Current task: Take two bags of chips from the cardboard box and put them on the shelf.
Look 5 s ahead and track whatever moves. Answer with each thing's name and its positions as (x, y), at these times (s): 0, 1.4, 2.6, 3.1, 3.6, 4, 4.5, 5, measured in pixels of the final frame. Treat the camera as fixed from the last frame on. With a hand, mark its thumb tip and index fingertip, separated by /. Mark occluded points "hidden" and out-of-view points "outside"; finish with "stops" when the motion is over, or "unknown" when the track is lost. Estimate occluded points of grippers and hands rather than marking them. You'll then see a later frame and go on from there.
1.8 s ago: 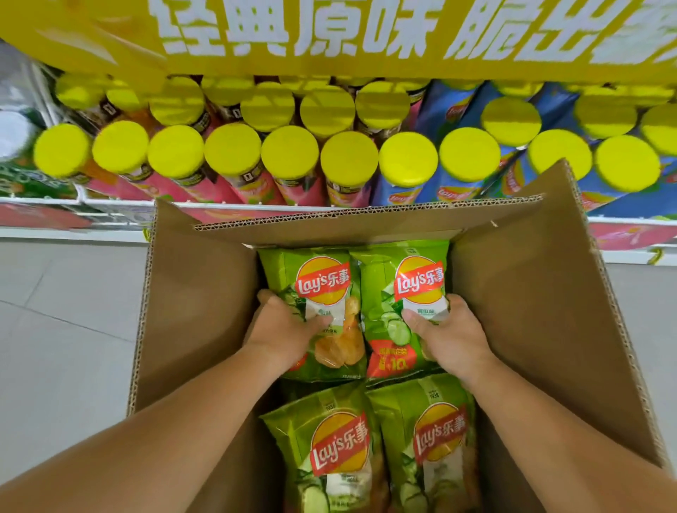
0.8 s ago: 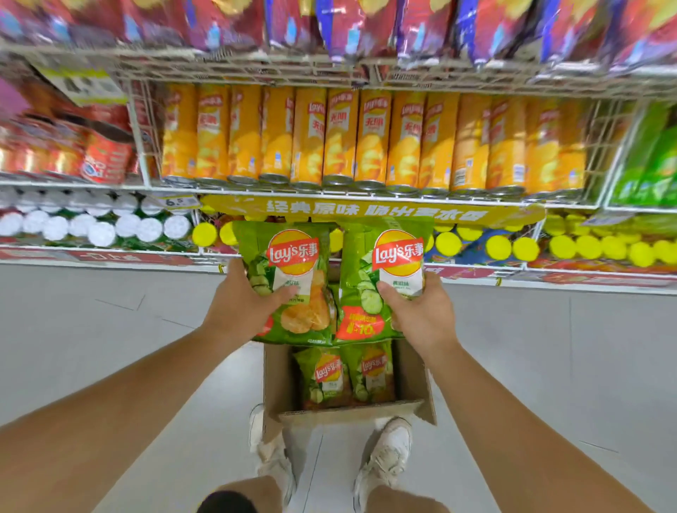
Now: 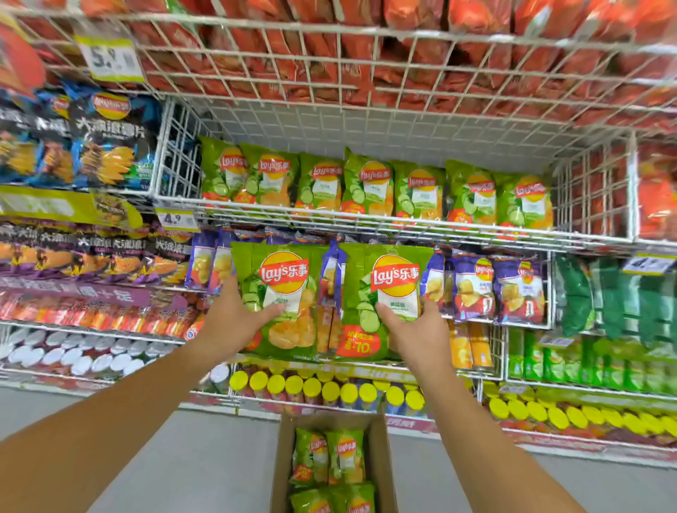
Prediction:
green Lay's chip bag: (279, 299) (221, 161) (216, 165) (219, 168) (212, 163) stops
green Lay's chip bag: (383, 300) (290, 163) (276, 174) stops
left hand: (285, 299)/(254, 274) (214, 147)/(190, 140) (224, 193)/(227, 146) (219, 195)/(229, 154) (227, 177)/(234, 141) (255, 204)/(256, 159) (313, 304)/(300, 256) (315, 353)/(305, 311)
right hand: (380, 299)/(403, 298) (278, 148)/(299, 159) (246, 190)/(264, 150) (245, 185)/(262, 151) (249, 175)/(276, 147) (284, 203)/(308, 168) (356, 296)/(372, 253) (359, 349)/(373, 313)

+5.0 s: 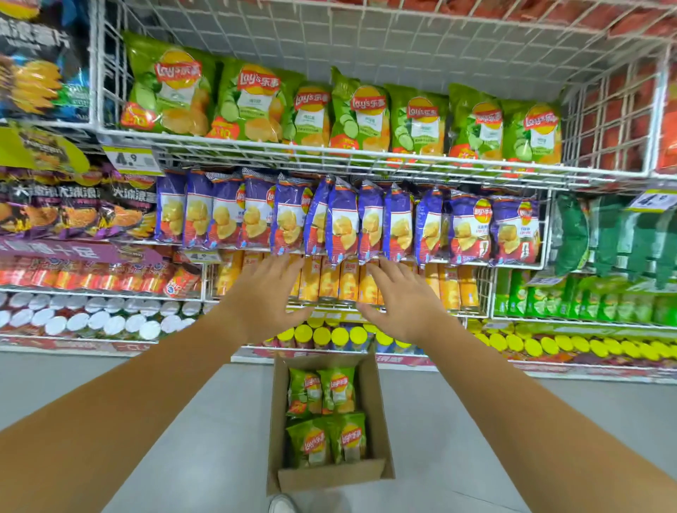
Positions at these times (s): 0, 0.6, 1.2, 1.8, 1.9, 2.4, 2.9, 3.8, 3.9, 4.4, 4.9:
green Lay's chip bag: (309, 442) (309, 442) (309, 442) (311, 450) (310, 451) (311, 443) (308, 409) (292, 307) (289, 289) (271, 164) (230, 86)
green Lay's chip bag: (348, 437) (348, 437) (348, 437) (348, 444) (348, 445) (347, 441) (349, 412) (365, 317) (369, 298) (390, 181) (377, 110)
left hand: (311, 309)/(297, 265) (328, 392)/(316, 355) (327, 436)/(314, 408) (320, 452)/(290, 448) (319, 455)/(289, 448) (315, 450)/(299, 437) (312, 415)/(297, 401) (290, 313)/(269, 285) (286, 298)/(267, 272) (275, 175)/(254, 135) (234, 99)/(201, 53)
right hand: (358, 302)/(371, 264) (349, 388)/(356, 360) (340, 427)/(347, 403) (341, 447)/(361, 437) (341, 449)/(362, 436) (342, 441)/(357, 430) (344, 411)/(358, 398) (358, 309)/(379, 297) (362, 293)/(384, 280) (375, 166)/(413, 159) (370, 103)/(410, 97)

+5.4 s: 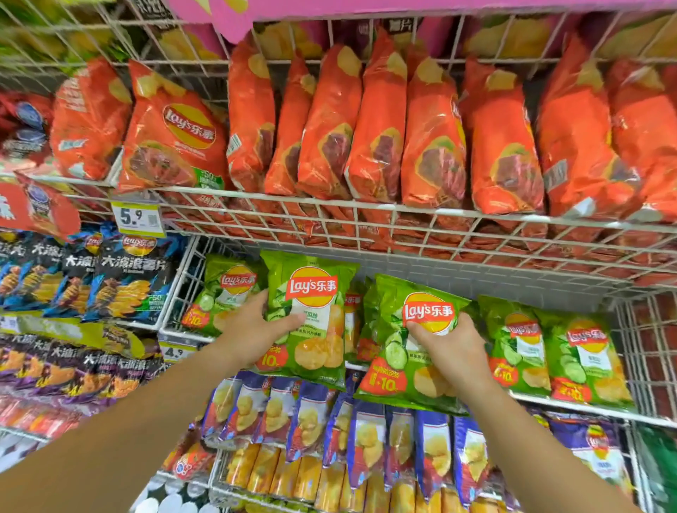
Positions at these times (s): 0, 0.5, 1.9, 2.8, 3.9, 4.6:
green Lay's chip bag: (305, 315) (337, 302) (335, 311) (333, 307) (332, 315) (332, 315)
green Lay's chip bag: (415, 342) (415, 321) (393, 319) (392, 315) (395, 324) (395, 324)
left hand: (310, 310)/(291, 292) (345, 293)/(327, 283) (349, 349)/(357, 292) (341, 345)/(348, 306) (309, 466)/(312, 394) outside
right hand: (407, 317)/(437, 321) (412, 300)/(435, 304) (373, 341)/(388, 297) (370, 337)/(385, 306) (362, 469)/(389, 404) outside

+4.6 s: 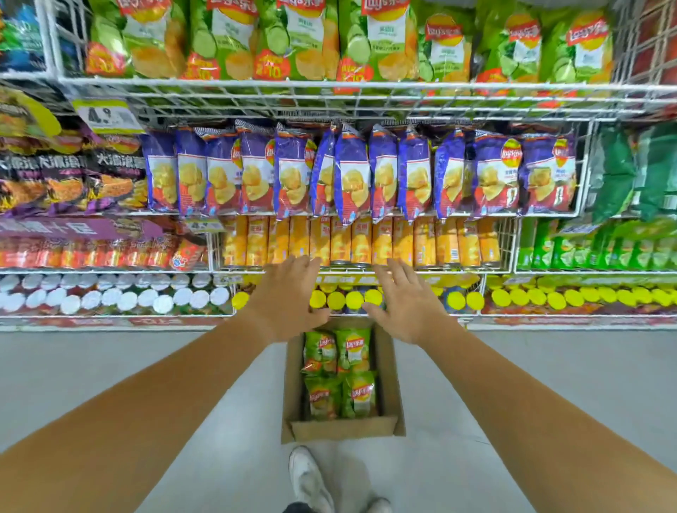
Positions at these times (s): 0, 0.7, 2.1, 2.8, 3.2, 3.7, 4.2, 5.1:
green Lay's chip bag: (319, 352) (319, 352) (323, 347) (317, 340) (310, 312) (289, 262) (279, 167) outside
green Lay's chip bag: (353, 349) (353, 349) (352, 347) (359, 333) (374, 309) (396, 259) (422, 161) (600, 9)
left hand: (329, 310)/(317, 261) (336, 359)/(324, 330) (327, 354)/(310, 338) (321, 347)/(301, 331) (314, 322)/(287, 300) (294, 276)/(264, 245) (292, 178)/(244, 134) outside
right hand: (364, 301)/(377, 264) (355, 358)/(362, 336) (353, 353)/(360, 351) (362, 342)/(368, 336) (376, 320)/(384, 316) (397, 269)/(412, 262) (431, 170)/(448, 166) (614, 1)/(605, 24)

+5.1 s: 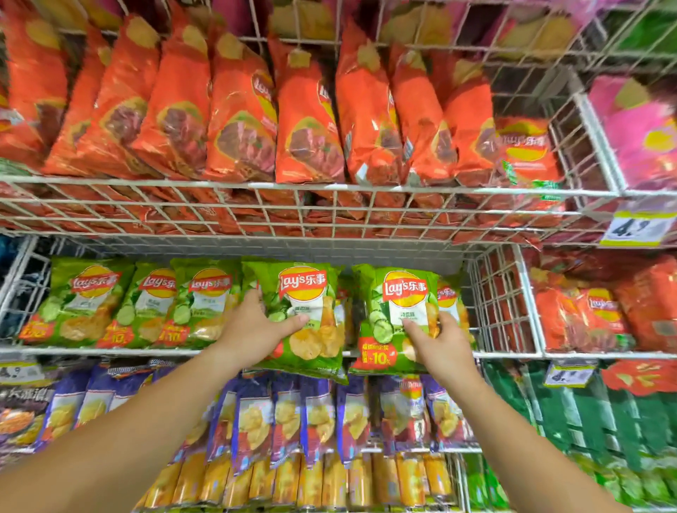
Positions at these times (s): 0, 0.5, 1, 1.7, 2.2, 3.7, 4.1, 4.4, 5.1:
green Lay's chip bag: (297, 315) (330, 297) (335, 307) (337, 305) (337, 305) (328, 304) stops
green Lay's chip bag: (397, 318) (404, 299) (394, 309) (396, 304) (394, 305) stops
left hand: (307, 313)/(262, 287) (342, 291)/(302, 276) (348, 312)/(301, 289) (351, 339)/(350, 278) (349, 342)/(346, 284) (204, 474)/(223, 388) outside/(162, 494) outside outside
right hand: (403, 315)/(420, 315) (413, 294)/(428, 294) (398, 308)/(411, 309) (380, 321)/(389, 280) (378, 324)/(385, 283) (258, 455)/(299, 385) outside/(275, 480) outside outside

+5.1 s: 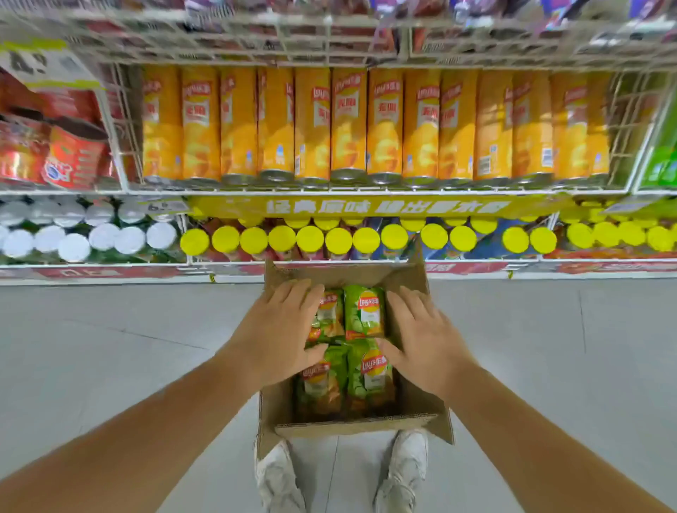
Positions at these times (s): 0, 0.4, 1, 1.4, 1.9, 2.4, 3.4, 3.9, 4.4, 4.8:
green Lay's chip bag: (320, 381) (320, 381) (326, 377) (322, 381) (322, 368) (320, 358) hidden hidden hidden hidden
green Lay's chip bag: (371, 376) (371, 376) (370, 372) (371, 373) (372, 364) (384, 358) outside hidden hidden hidden
left hand: (326, 351)/(314, 293) (335, 363)/(328, 319) (331, 373)/(312, 331) (329, 379)/(300, 361) (329, 363)/(307, 349) (329, 352)/(300, 333) unknown
right hand: (375, 335)/(390, 293) (365, 357)/(377, 324) (367, 369)/(390, 348) (362, 373)/(382, 360) (364, 362)/(381, 352) (377, 354)/(397, 340) unknown

